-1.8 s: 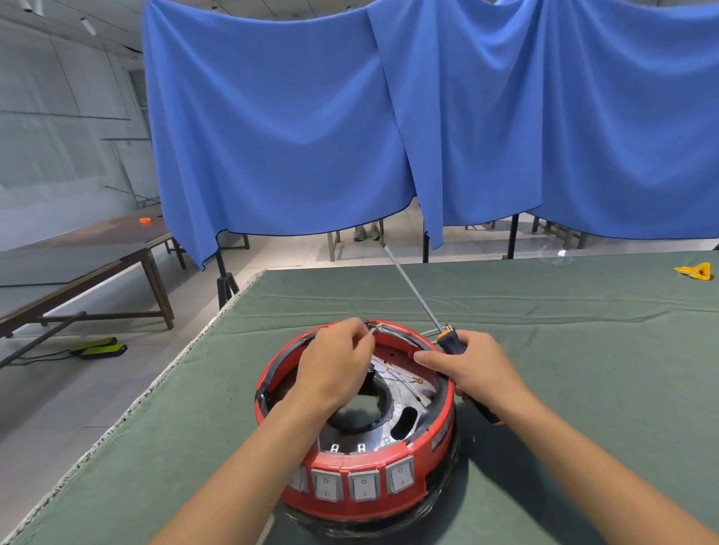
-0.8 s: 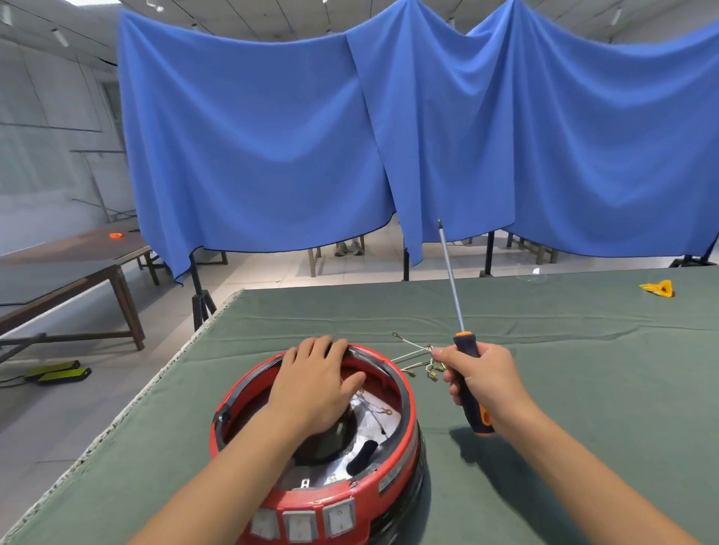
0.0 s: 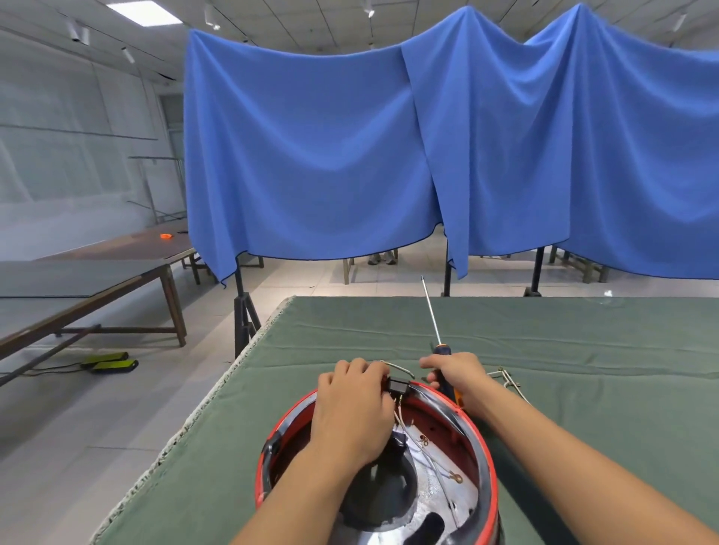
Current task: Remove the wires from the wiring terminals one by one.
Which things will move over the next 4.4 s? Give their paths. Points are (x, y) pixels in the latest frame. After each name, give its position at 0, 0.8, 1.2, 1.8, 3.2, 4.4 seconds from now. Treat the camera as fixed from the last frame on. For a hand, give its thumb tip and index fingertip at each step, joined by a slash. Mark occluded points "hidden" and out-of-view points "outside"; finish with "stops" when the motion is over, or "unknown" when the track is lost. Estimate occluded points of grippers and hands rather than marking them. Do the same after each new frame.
round red and black appliance base: (376, 478) (405, 490) (462, 472) (498, 465) (463, 416) (467, 424)
screwdriver with black and orange handle: (440, 347) (513, 374) (495, 367) (496, 413) (534, 405) (540, 431)
left hand: (385, 379)/(390, 357) (367, 375)/(356, 388) (366, 382)/(336, 400) (381, 389)/(367, 417) (382, 378)/(381, 398) (380, 383)/(391, 381)
right hand: (420, 366)/(424, 368) (496, 364)/(496, 389) (484, 353)/(487, 386) (491, 417)/(495, 436) (552, 418)/(524, 395) (554, 446)/(543, 434)

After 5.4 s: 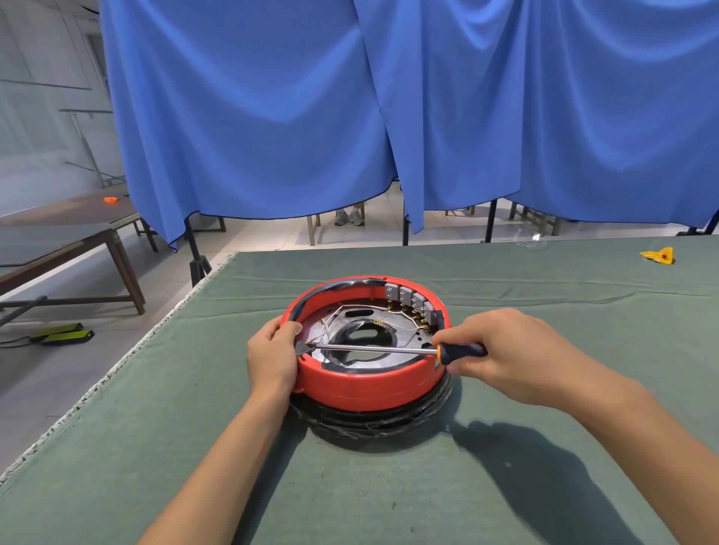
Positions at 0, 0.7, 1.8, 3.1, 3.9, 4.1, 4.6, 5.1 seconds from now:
round red and black appliance base: (366, 351) (368, 352) (368, 352) (369, 350) (396, 359) (394, 357) (392, 355) (387, 360)
screwdriver with black and orange handle: (434, 352) (436, 367) (436, 321) (434, 323) (463, 322) (463, 320) (462, 318) (450, 316)
short white wire: (334, 333) (334, 333) (334, 333) (291, 268) (265, 296) (277, 294) (281, 305) (281, 305)
left hand: (296, 325)/(306, 324) (297, 326)/(308, 327) (298, 313)/(300, 307) (304, 277)/(302, 292) (276, 308)/(276, 324) (288, 306)/(290, 323) (336, 304)/(328, 306) (313, 335)/(331, 313)
right hand: (444, 362)/(432, 348) (444, 372)/(436, 373) (425, 333)/(436, 334) (420, 333)/(432, 338) (455, 341)/(454, 330) (451, 339)/(450, 325) (453, 335)/(459, 336) (444, 310)/(455, 335)

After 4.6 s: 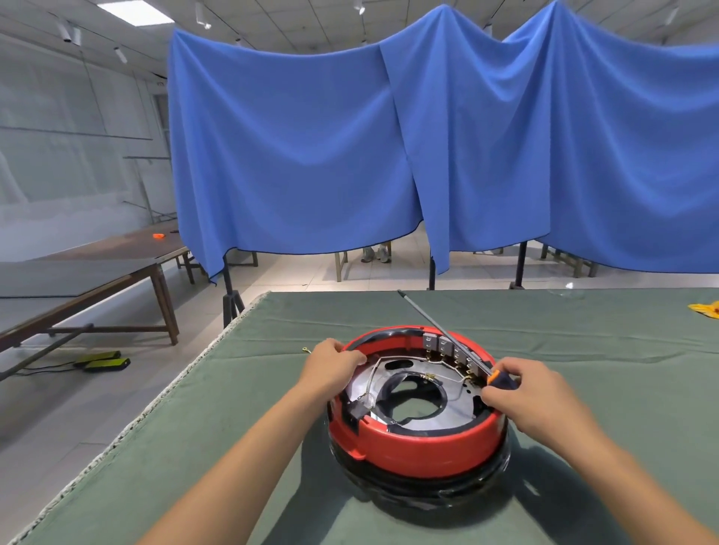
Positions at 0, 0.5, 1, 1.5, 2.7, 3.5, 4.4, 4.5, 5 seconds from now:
round red and black appliance base: (418, 410) (413, 417) (405, 410) (390, 417) stops
screwdriver with black and orange handle: (492, 375) (479, 374) (470, 387) (475, 400) (466, 413) (481, 413) (468, 419) (469, 421) (486, 414)
left hand: (362, 352)/(355, 354) (339, 385)/(358, 363) (319, 388)/(337, 358) (313, 387)/(332, 364) (319, 380)/(335, 367) (315, 382)/(331, 369) stops
right hand: (483, 393)/(490, 396) (473, 368)/(485, 395) (461, 386)/(460, 385) (466, 400)/(461, 391) (458, 408)/(451, 407) (476, 407)/(476, 416) (458, 412)/(464, 409) (456, 410)/(464, 408) (473, 406)/(480, 410)

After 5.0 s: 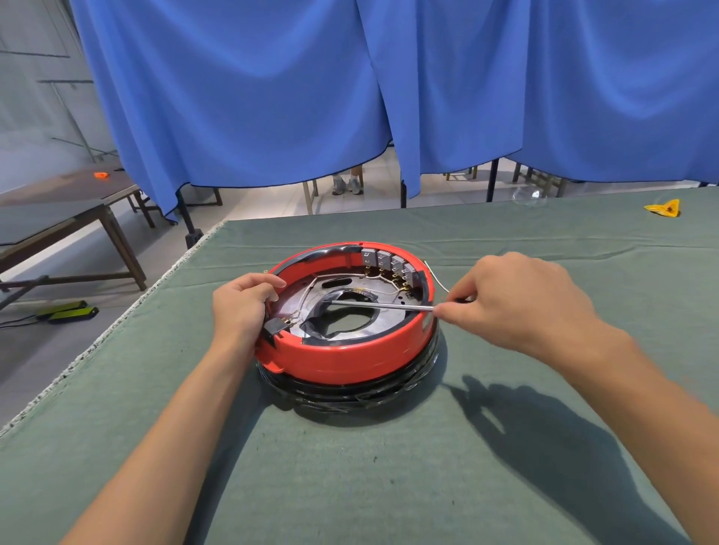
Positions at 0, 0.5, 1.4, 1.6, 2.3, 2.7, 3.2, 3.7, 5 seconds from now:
round red and black appliance base: (348, 323) (348, 323) (347, 324) (347, 324) (348, 325) (349, 324) (351, 324) (352, 326) (331, 321)
screwdriver with black and orange handle: (440, 308) (423, 323) (423, 325) (420, 324) (430, 312) (422, 303) (428, 303) (429, 301) (412, 151)
long white wire with brass terminals: (343, 275) (343, 275) (343, 275) (343, 275) (343, 275) (343, 275) (348, 273) (349, 241) (398, 179)
left hand: (271, 302)/(287, 286) (270, 302)/(287, 285) (270, 302)/(285, 286) (271, 301)/(287, 286) (270, 301)/(285, 287) (274, 275)/(287, 275) (303, 291)/(305, 282) (308, 262)/(318, 272) (316, 265)/(332, 279)
right hand: (428, 301)/(435, 306) (414, 313)/(412, 312) (415, 315)/(414, 313) (410, 315)/(410, 313) (419, 302)/(441, 316) (417, 293)/(450, 322) (411, 295)/(451, 344) (409, 297)/(447, 339) (389, 164)/(383, 179)

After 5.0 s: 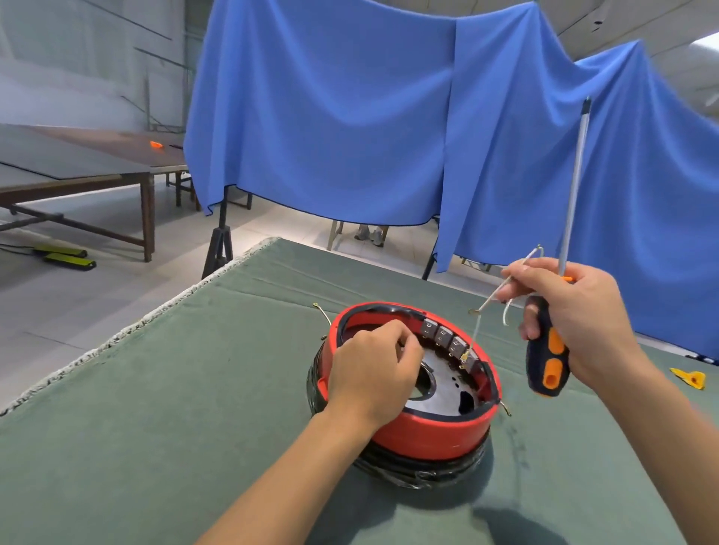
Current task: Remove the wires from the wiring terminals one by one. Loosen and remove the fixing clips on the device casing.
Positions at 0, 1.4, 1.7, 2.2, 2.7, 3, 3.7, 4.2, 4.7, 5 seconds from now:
screwdriver with black and orange handle: (559, 275) (526, 425) stops
long white wire with brass terminals: (511, 283) (527, 372) stops
small black power socket: (362, 380) (362, 380) (349, 376) (344, 381) (347, 380) (348, 379) (344, 378) (353, 358) (465, 348) (543, 359)
left hand: (413, 333)/(415, 349) (359, 329)/(373, 334) (345, 336)/(361, 350) (341, 344)/(361, 343) (340, 340)/(358, 344) (338, 339)/(356, 345) (333, 341)/(351, 346) (334, 344)/(353, 345) (360, 326)/(375, 330) (463, 393)/(456, 394)
right hand: (511, 269)/(504, 280) (433, 359)/(440, 373) (343, 358)/(392, 389) (329, 364)/(337, 391) (332, 372)/(347, 392) (330, 369)/(352, 384) (326, 364)/(347, 385) (349, 344)/(367, 375) (459, 319)/(484, 373) (542, 335)/(550, 393)

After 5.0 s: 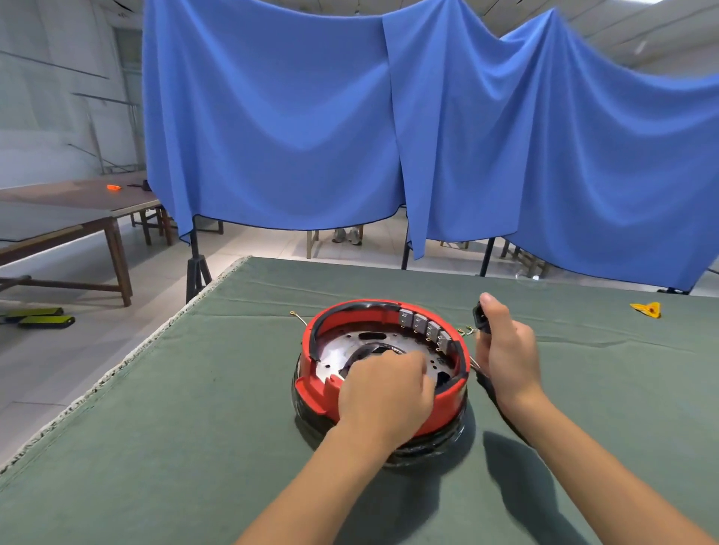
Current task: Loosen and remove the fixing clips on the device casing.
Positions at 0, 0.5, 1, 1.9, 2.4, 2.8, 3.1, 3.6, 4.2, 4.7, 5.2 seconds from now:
round red and black appliance base: (382, 376) (355, 379) (355, 378) (373, 356) (346, 356) (338, 352) (333, 349) (329, 348) stops
screwdriver with black and orange handle: (485, 382) (485, 382) (473, 367) (452, 342) (446, 352) (451, 366) (447, 363) (451, 361) (470, 395) (481, 403) (483, 407)
small black power socket: (482, 318) (460, 345) (452, 357) hidden hidden (458, 359) stops
left hand: (424, 363)/(421, 365) (420, 351)/(394, 372) (435, 382)/(395, 390) (371, 356)/(381, 360) (381, 339)/(358, 368) (366, 348)/(347, 365) (349, 339)/(341, 355) (328, 338)/(311, 363) (332, 334)/(325, 360) (326, 327)/(331, 346) (325, 342)/(324, 361)
right hand: (480, 297)/(497, 346) (441, 337)/(472, 364) (460, 343)/(468, 359) (453, 361)/(455, 368) (448, 373)/(448, 370) (452, 385)/(454, 376) (452, 380)/(448, 373) (436, 374)/(449, 376) (455, 405)/(472, 405) (472, 412)/(506, 421) (466, 409)/(502, 425)

